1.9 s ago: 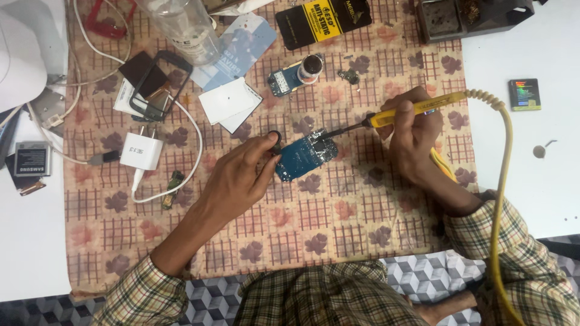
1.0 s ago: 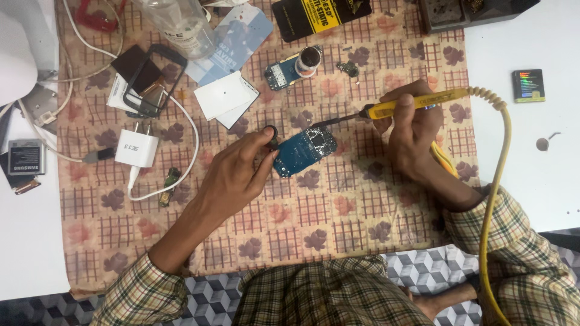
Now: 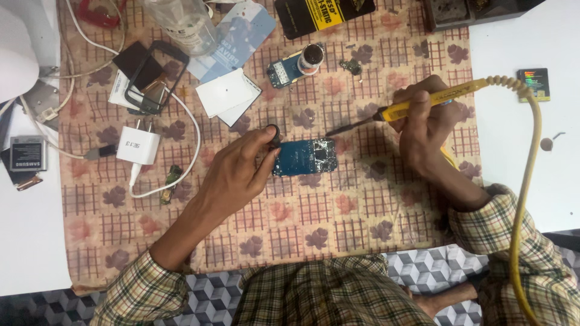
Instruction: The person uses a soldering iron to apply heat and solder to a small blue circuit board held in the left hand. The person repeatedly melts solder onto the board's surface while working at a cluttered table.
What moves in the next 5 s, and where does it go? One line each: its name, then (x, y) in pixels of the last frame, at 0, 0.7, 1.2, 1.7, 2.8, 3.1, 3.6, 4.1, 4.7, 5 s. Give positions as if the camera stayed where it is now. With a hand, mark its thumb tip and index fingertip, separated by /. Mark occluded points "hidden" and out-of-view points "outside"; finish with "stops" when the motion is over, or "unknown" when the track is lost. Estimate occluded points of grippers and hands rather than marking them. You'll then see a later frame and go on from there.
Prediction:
yellow soldering iron: (410, 107) (405, 115) (405, 118) (402, 115) (396, 118) (394, 118) (397, 123) (403, 126) (402, 129) (403, 131)
right hand: (424, 92)/(404, 101) (414, 102)/(394, 110) (410, 105)/(394, 111) (409, 105)/(395, 114) (403, 105)/(386, 113) (401, 106)/(385, 114) (405, 110)/(391, 118) (414, 114)/(402, 116) (407, 121)/(403, 120) (407, 123)/(406, 120)

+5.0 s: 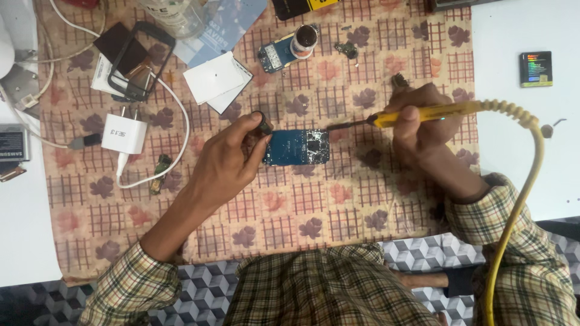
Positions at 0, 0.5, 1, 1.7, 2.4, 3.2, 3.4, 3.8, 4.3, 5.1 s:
yellow soldering iron: (403, 117) (396, 118) (399, 113) (397, 110) (390, 106) (389, 104) (386, 106) (392, 102) (393, 101) (388, 57)
left hand: (267, 140)/(255, 115) (267, 139)/(253, 115) (266, 140)/(253, 116) (267, 138)/(254, 108) (268, 134)/(256, 106) (267, 133)/(255, 104) (268, 133)/(255, 103) (269, 134)/(256, 105) stops
right hand: (408, 108)/(408, 104) (397, 109)/(399, 110) (406, 102)/(413, 97) (399, 100)/(391, 97) (396, 95)/(387, 91) (398, 98)/(386, 95) (398, 97)/(383, 96) (405, 88)/(390, 90) (406, 88)/(391, 90) (390, 62)/(383, 44)

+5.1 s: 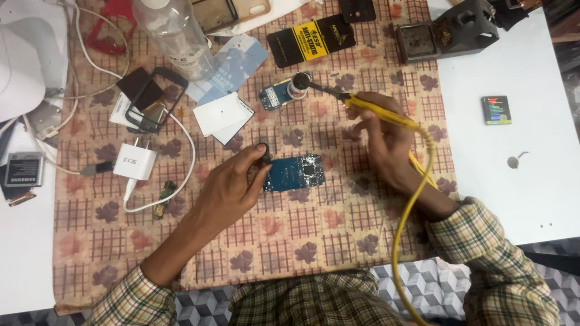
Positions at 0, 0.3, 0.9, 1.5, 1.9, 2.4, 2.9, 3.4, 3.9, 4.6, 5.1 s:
yellow soldering iron: (364, 105) (354, 110) (387, 118) (371, 125) (367, 133) (356, 131) (347, 128) (352, 137) (350, 142) (358, 136) (357, 141)
small black and green screwdriver: (265, 154) (263, 153) (267, 154) (268, 156) (267, 156) (265, 154) (247, 147) (242, 152) (256, 154) (255, 151) (254, 149)
left hand: (267, 169)/(258, 145) (266, 168)/(256, 144) (268, 169)/(261, 147) (268, 170)/(263, 152) (267, 169)/(262, 148) (268, 168)/(259, 145) (260, 160)/(239, 132) (254, 158)/(227, 138) (269, 171)/(258, 160) (262, 168)/(248, 142) (260, 167)/(249, 141)
right hand: (366, 109)/(360, 95) (351, 115)/(346, 96) (408, 108)/(383, 114) (385, 109)/(366, 121) (374, 118)/(364, 126) (341, 129)/(351, 128) (333, 141)/(340, 134) (332, 145)/(347, 148) (328, 158)/(336, 148) (333, 149)/(351, 148) (333, 151)/(351, 153)

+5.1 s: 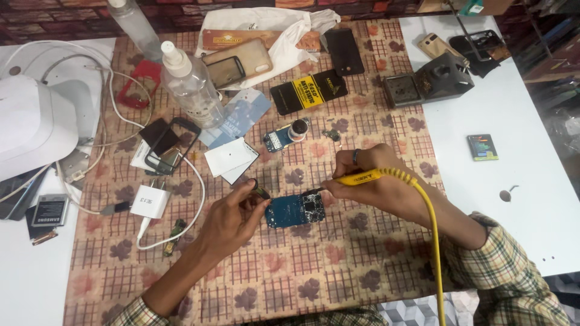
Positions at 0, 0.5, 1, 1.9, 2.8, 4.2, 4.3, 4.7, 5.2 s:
left hand: (264, 206)/(255, 182) (264, 205)/(255, 185) (263, 205)/(251, 180) (261, 206)/(252, 177) (262, 203)/(247, 174) (262, 202)/(244, 169) stops
right hand: (328, 189)/(345, 191) (322, 198)/(339, 195) (324, 197)/(341, 193) (320, 195)/(340, 193) (323, 199)/(346, 200) (326, 199)/(340, 196) (325, 201)/(342, 199) (324, 199)/(345, 201) (324, 198)/(344, 205)

